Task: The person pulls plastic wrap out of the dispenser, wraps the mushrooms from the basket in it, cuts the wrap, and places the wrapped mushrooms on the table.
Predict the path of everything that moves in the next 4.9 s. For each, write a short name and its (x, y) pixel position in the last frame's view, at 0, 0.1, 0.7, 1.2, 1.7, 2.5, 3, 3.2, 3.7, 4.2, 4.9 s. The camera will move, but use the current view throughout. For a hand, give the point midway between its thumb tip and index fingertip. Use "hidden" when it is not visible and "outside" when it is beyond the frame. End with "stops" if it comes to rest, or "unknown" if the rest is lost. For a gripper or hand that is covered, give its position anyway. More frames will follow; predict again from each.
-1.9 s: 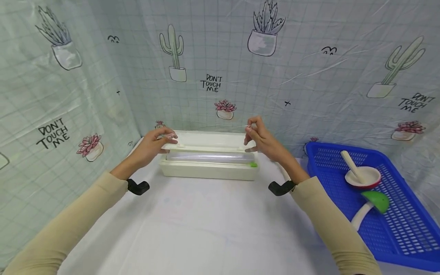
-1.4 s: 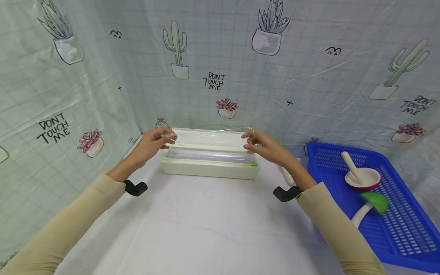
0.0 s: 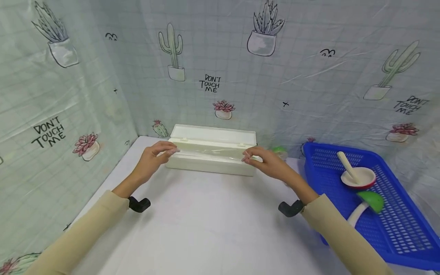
clear plastic wrap sheet: (210, 153) (210, 147) (211, 139) (210, 134) (212, 137) (210, 137) (211, 132) (212, 130) (214, 122) (219, 122) (213, 117)
left hand: (174, 151) (174, 146) (176, 137) (176, 130) (176, 132) (171, 133) (173, 121) (176, 114) (182, 105) (195, 99) (176, 100)
right hand: (243, 161) (243, 154) (242, 139) (241, 129) (244, 137) (245, 136) (247, 131) (248, 126) (246, 122) (245, 129) (249, 115)

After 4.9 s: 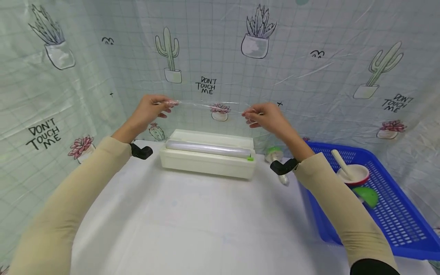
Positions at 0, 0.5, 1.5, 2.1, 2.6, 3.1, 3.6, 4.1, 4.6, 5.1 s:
left hand: (173, 102) (169, 102) (166, 101) (164, 101) (161, 101) (161, 101) (162, 101) (160, 103) stops

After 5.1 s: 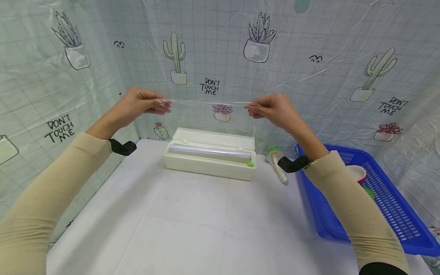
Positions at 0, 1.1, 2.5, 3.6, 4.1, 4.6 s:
green-capped toy mushroom: (370, 193) (370, 193) (370, 193) (370, 193) (350, 195) (342, 196)
clear plastic wrap sheet: (210, 118) (204, 151) (205, 197) (209, 200) stops
left hand: (165, 102) (157, 151) (171, 207) stops
right hand: (248, 108) (246, 157) (238, 225) unknown

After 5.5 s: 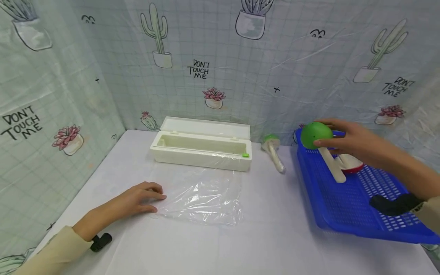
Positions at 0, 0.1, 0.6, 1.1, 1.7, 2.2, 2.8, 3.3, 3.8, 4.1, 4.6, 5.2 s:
green-capped toy mushroom: (323, 148) (311, 148) (229, 177) (191, 197) (197, 198) (191, 196) (197, 194) (201, 194) (198, 193) (200, 193) (201, 192) (201, 184)
clear plastic wrap sheet: (201, 195) (201, 195) (200, 199) (203, 207) (206, 206) (202, 207) (206, 207) (206, 194) (204, 186) (205, 185) (205, 184) (206, 177)
left hand: (159, 205) (159, 205) (159, 205) (159, 206) (164, 206) (160, 210) (179, 194) (183, 186) (181, 182) (181, 185) (185, 185) (186, 179)
right hand: (314, 133) (299, 134) (217, 171) (178, 196) (185, 193) (179, 196) (188, 191) (223, 217) (224, 205) (222, 190) (220, 201) (221, 186)

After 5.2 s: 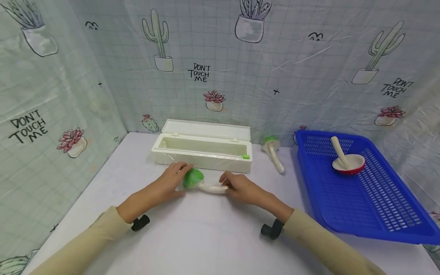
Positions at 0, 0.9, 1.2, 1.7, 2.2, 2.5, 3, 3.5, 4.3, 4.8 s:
green-capped toy mushroom: (202, 185) (203, 180) (203, 180) (201, 167) (199, 142) (202, 134) (206, 127) (204, 115) (203, 112) (203, 111)
clear plastic wrap sheet: (207, 178) (208, 174) (209, 174) (207, 164) (208, 147) (209, 138) (210, 134) (206, 127) stops
left hand: (187, 180) (192, 178) (194, 178) (191, 165) (186, 149) (187, 134) (190, 116) (189, 110) (188, 107) (188, 106)
right hand: (222, 187) (224, 185) (225, 182) (221, 168) (218, 139) (216, 136) (222, 125) (220, 114) stops

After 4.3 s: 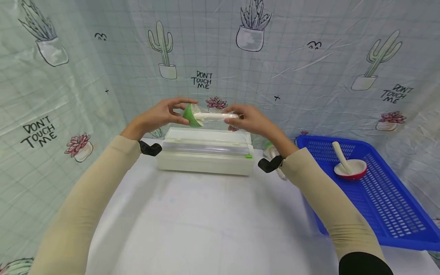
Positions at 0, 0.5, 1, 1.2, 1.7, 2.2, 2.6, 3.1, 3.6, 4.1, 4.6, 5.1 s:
green-capped toy mushroom: (206, 117) (206, 116) (205, 115) (205, 114) (205, 112) (204, 112) (204, 112) (203, 111) (202, 107) (202, 104) (202, 104) (205, 130)
clear plastic wrap sheet: (208, 130) (208, 130) (208, 129) (208, 128) (208, 128) (207, 128) (207, 128) (206, 127) (205, 124) (206, 123) (205, 123) (208, 140)
white plastic wrap dispenser: (206, 157) (205, 158) (205, 158) (205, 158) (205, 158) (205, 158) (205, 158) (204, 159) (203, 159) (203, 159) (203, 160) (204, 167)
roll of plastic wrap: (206, 149) (205, 151) (205, 150) (204, 149) (205, 149) (204, 151) (205, 154) (204, 151) (203, 151) (203, 150) (203, 151) (203, 162)
left hand: (191, 113) (191, 112) (191, 109) (191, 109) (190, 107) (190, 107) (190, 107) (189, 105) (188, 101) (188, 98) (188, 97) (189, 125)
right hand: (222, 118) (223, 117) (224, 116) (224, 116) (223, 114) (222, 114) (223, 115) (222, 113) (221, 109) (222, 108) (221, 108) (225, 131)

